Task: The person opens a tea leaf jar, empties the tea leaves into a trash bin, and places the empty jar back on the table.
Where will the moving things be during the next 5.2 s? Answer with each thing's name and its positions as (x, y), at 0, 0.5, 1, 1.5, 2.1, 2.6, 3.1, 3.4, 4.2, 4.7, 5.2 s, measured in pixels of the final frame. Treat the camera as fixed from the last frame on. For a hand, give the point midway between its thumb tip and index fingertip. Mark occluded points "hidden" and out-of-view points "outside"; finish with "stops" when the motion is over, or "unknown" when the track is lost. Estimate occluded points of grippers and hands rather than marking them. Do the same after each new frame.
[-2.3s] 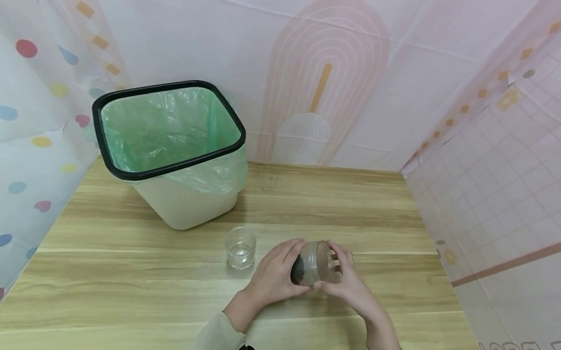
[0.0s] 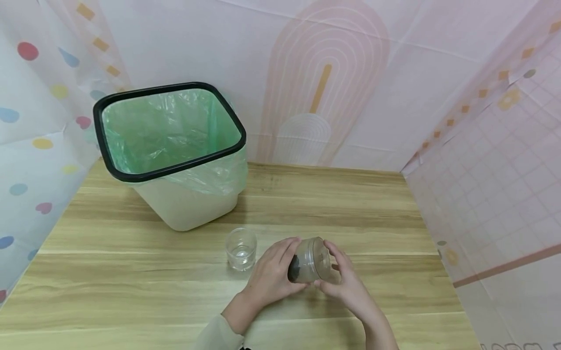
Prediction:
clear plastic jar of tea leaves: (301, 262) (301, 263) (302, 265) (302, 268) (301, 262) (300, 267) (301, 256) (301, 257) (301, 249) (304, 251) (302, 255)
clear round jar lid: (321, 258) (321, 258) (322, 261) (323, 265) (321, 256) (321, 262) (320, 250) (320, 250) (319, 243) (322, 245) (322, 250)
left hand: (292, 261) (293, 262) (294, 263) (294, 266) (291, 260) (292, 264) (293, 254) (292, 255) (291, 247) (294, 249) (294, 254)
right hand: (306, 259) (308, 255) (308, 257) (308, 262) (308, 255) (307, 260) (309, 253) (307, 253) (314, 248) stops

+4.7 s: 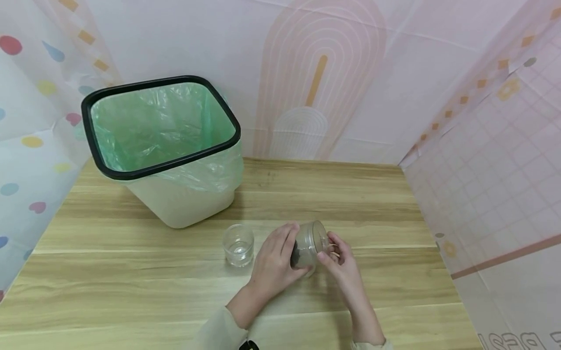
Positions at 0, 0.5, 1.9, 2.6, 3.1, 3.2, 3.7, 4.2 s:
clear plastic jar of tea leaves: (302, 247) (300, 251) (299, 252) (298, 256) stops
clear round jar lid: (320, 240) (320, 245) (318, 247) (319, 251) stops
left hand: (292, 245) (292, 250) (291, 251) (290, 255) stops

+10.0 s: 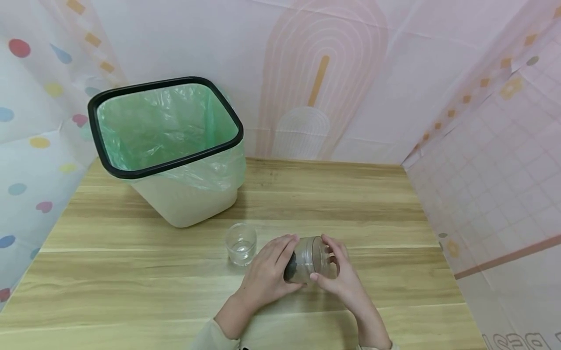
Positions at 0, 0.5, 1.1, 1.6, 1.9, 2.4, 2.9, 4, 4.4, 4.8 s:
clear round jar lid: (321, 257) (330, 254) (338, 253) (343, 252) (345, 253) (346, 256) (344, 259) (339, 265) stops
right hand: (303, 253) (312, 251) (319, 250) (327, 248) (329, 249) (330, 251) (329, 254) (327, 259) stops

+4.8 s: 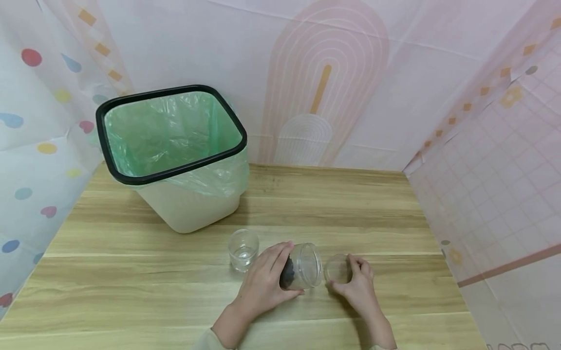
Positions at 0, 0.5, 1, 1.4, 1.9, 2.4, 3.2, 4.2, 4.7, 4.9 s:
clear plastic jar of tea leaves: (299, 267) (298, 267) (299, 268) (300, 268) (300, 269) (302, 268) (289, 265) (254, 248) (245, 246) (242, 246)
left hand: (285, 267) (285, 268) (285, 268) (286, 269) (287, 270) (289, 268) (278, 264) (241, 243) (231, 245) (227, 245)
right hand: (327, 266) (325, 267) (323, 268) (322, 267) (322, 267) (322, 267) (327, 263) (310, 210) (279, 186) (270, 177)

